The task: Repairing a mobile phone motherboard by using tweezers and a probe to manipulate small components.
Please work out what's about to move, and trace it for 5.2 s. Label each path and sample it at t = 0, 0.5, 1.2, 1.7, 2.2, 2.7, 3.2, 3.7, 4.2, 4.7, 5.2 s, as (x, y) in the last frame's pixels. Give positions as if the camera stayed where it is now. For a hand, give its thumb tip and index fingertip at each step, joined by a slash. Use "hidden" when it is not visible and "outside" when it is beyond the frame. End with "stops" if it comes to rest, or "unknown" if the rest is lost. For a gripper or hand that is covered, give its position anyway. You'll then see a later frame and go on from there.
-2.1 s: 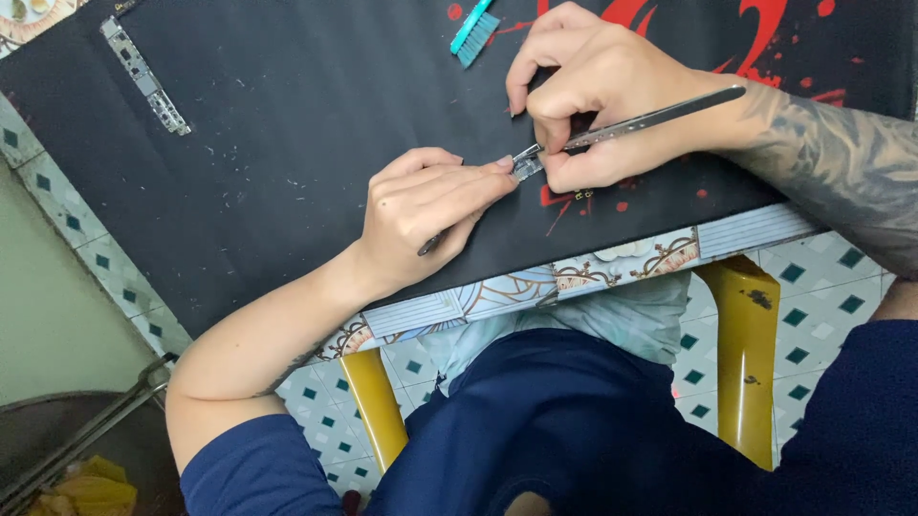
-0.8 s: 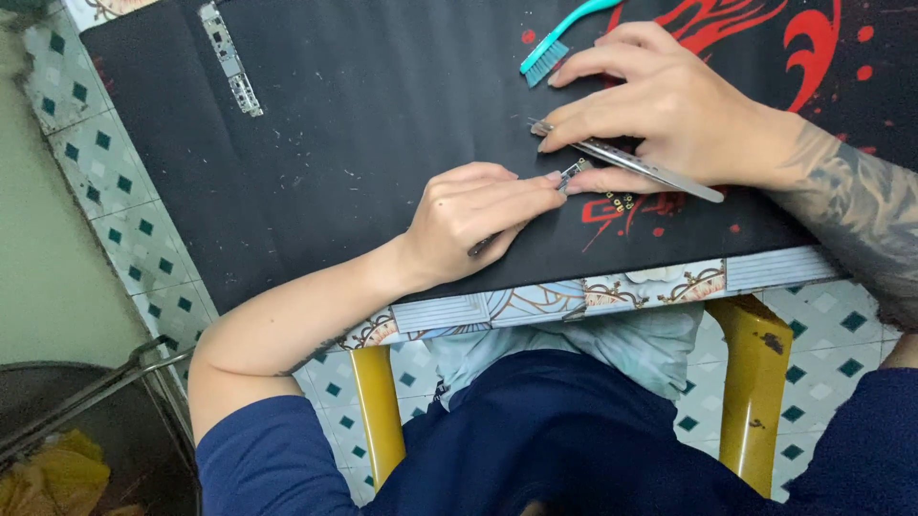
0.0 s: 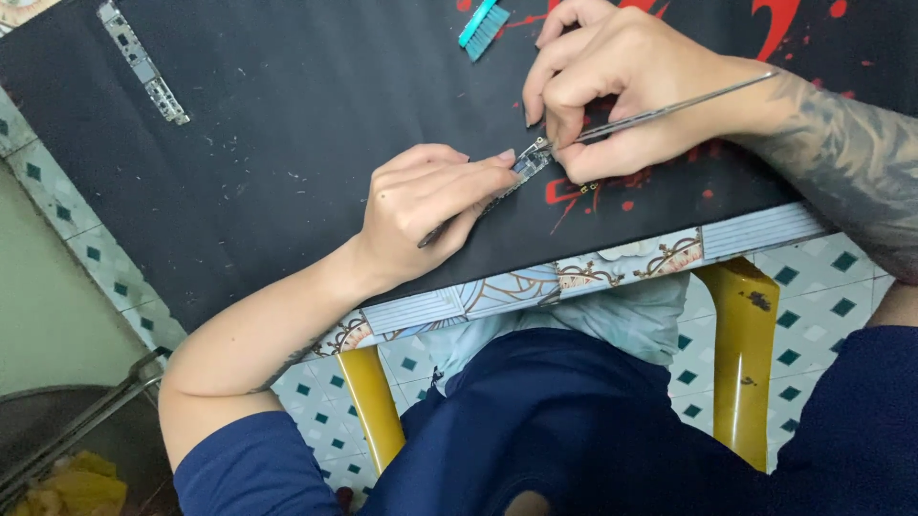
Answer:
metal tweezers: (660, 112) (652, 123) (650, 138) (646, 139) (647, 143) (646, 140) (646, 141) (593, 134) (643, 132) stops
thin metal probe: (435, 234) (435, 234) (434, 237) (435, 237) (436, 237) (437, 238) (439, 237) (442, 255) (428, 196) stops
phone motherboard: (522, 169) (523, 170) (519, 171) (520, 172) (521, 172) (521, 173) (519, 171) (512, 185) stops
left hand: (488, 179)/(511, 179) (490, 179)/(509, 179) (486, 182)/(512, 182) (484, 179)/(511, 180) (486, 183)/(512, 181) (482, 181)/(512, 183) (485, 184)/(512, 183) (494, 208)/(511, 202) (484, 167)/(492, 165) stops
right hand: (556, 160)/(588, 154) (551, 161)/(576, 154) (542, 161)/(572, 155) (542, 158)/(570, 155) (542, 163)/(567, 161) (543, 160)/(572, 158) (540, 160)/(569, 158) (511, 139)/(528, 129) (536, 172)/(569, 165) stops

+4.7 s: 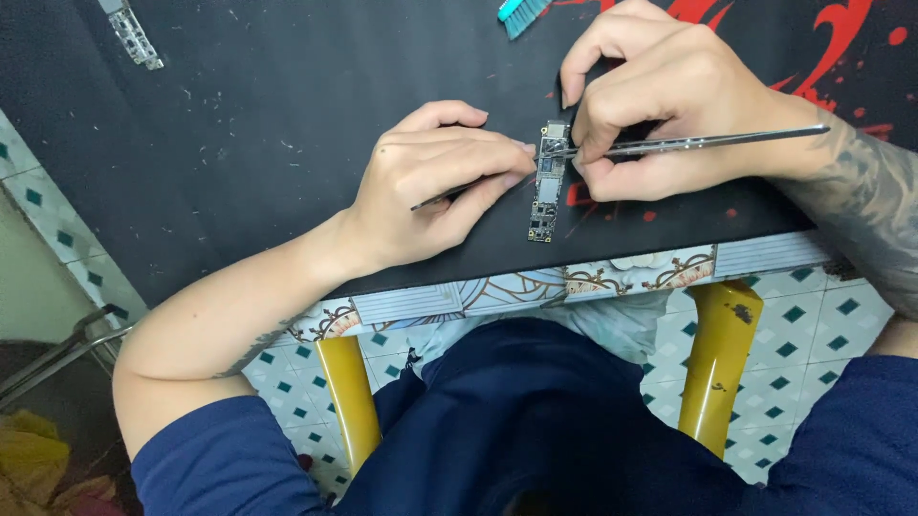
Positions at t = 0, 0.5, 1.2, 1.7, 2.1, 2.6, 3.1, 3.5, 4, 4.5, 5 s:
metal tweezers: (691, 142) (690, 147) (687, 150) stops

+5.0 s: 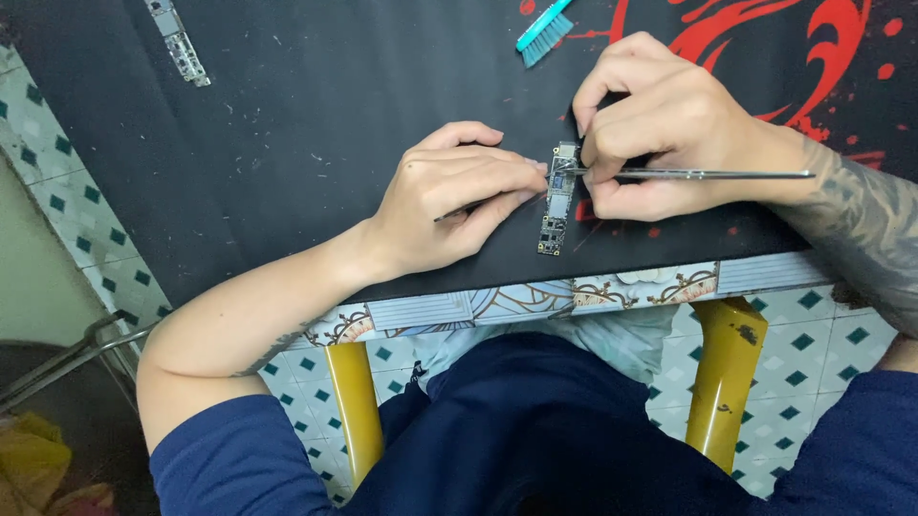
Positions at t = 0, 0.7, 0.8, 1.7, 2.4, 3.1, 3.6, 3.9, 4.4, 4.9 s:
metal tweezers: (690, 173) (717, 158) (715, 162) (700, 179) stops
thin metal probe: (462, 211) (460, 230) stops

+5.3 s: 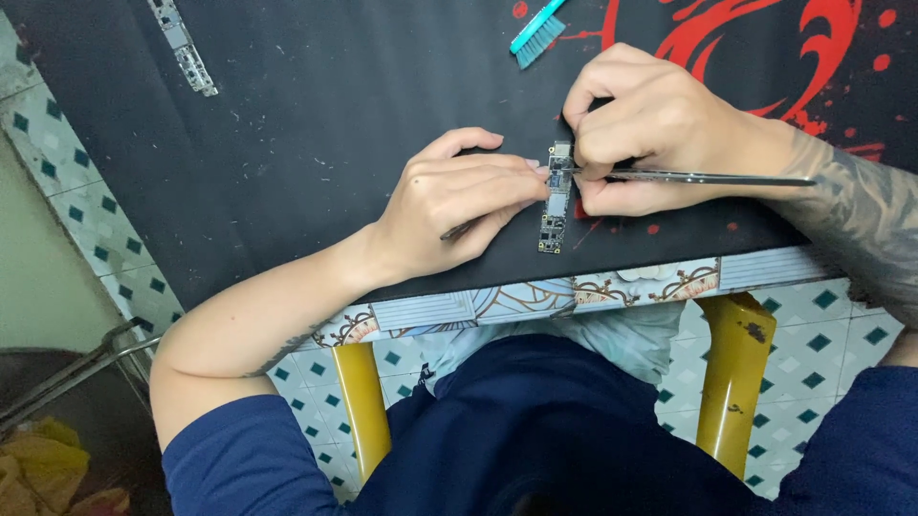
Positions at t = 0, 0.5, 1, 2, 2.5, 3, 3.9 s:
metal tweezers: (691, 178) (690, 180) (708, 156) (689, 172) stops

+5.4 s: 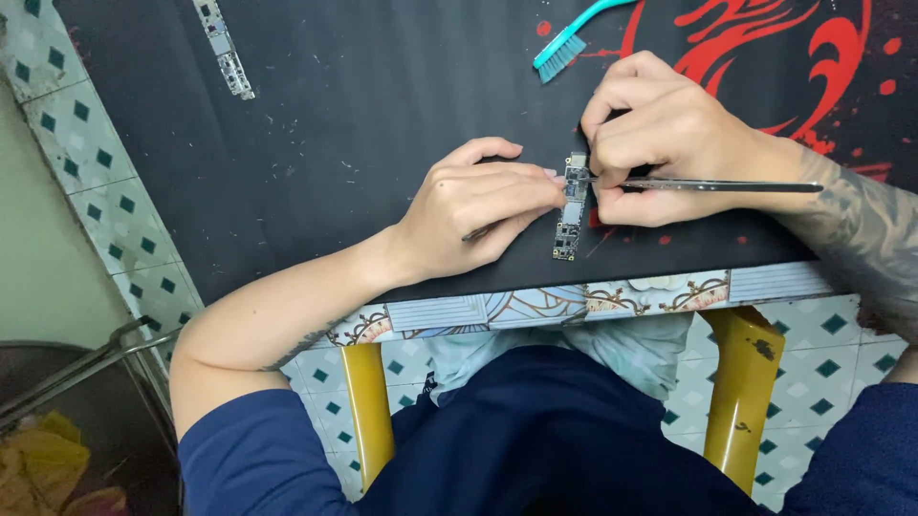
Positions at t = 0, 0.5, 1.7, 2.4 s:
metal tweezers: (703, 185) (710, 181) (686, 171) (727, 163)
thin metal probe: (482, 231) (480, 232) (465, 196) (482, 241)
phone motherboard: (572, 206) (573, 207) (585, 202) (590, 195)
left hand: (545, 195)/(559, 200) (543, 197)/(562, 199) (525, 171)/(534, 170) (548, 219)/(562, 224)
right hand: (583, 203)/(626, 193) (583, 198)/(626, 192) (603, 143)/(591, 153) (611, 170)/(626, 175)

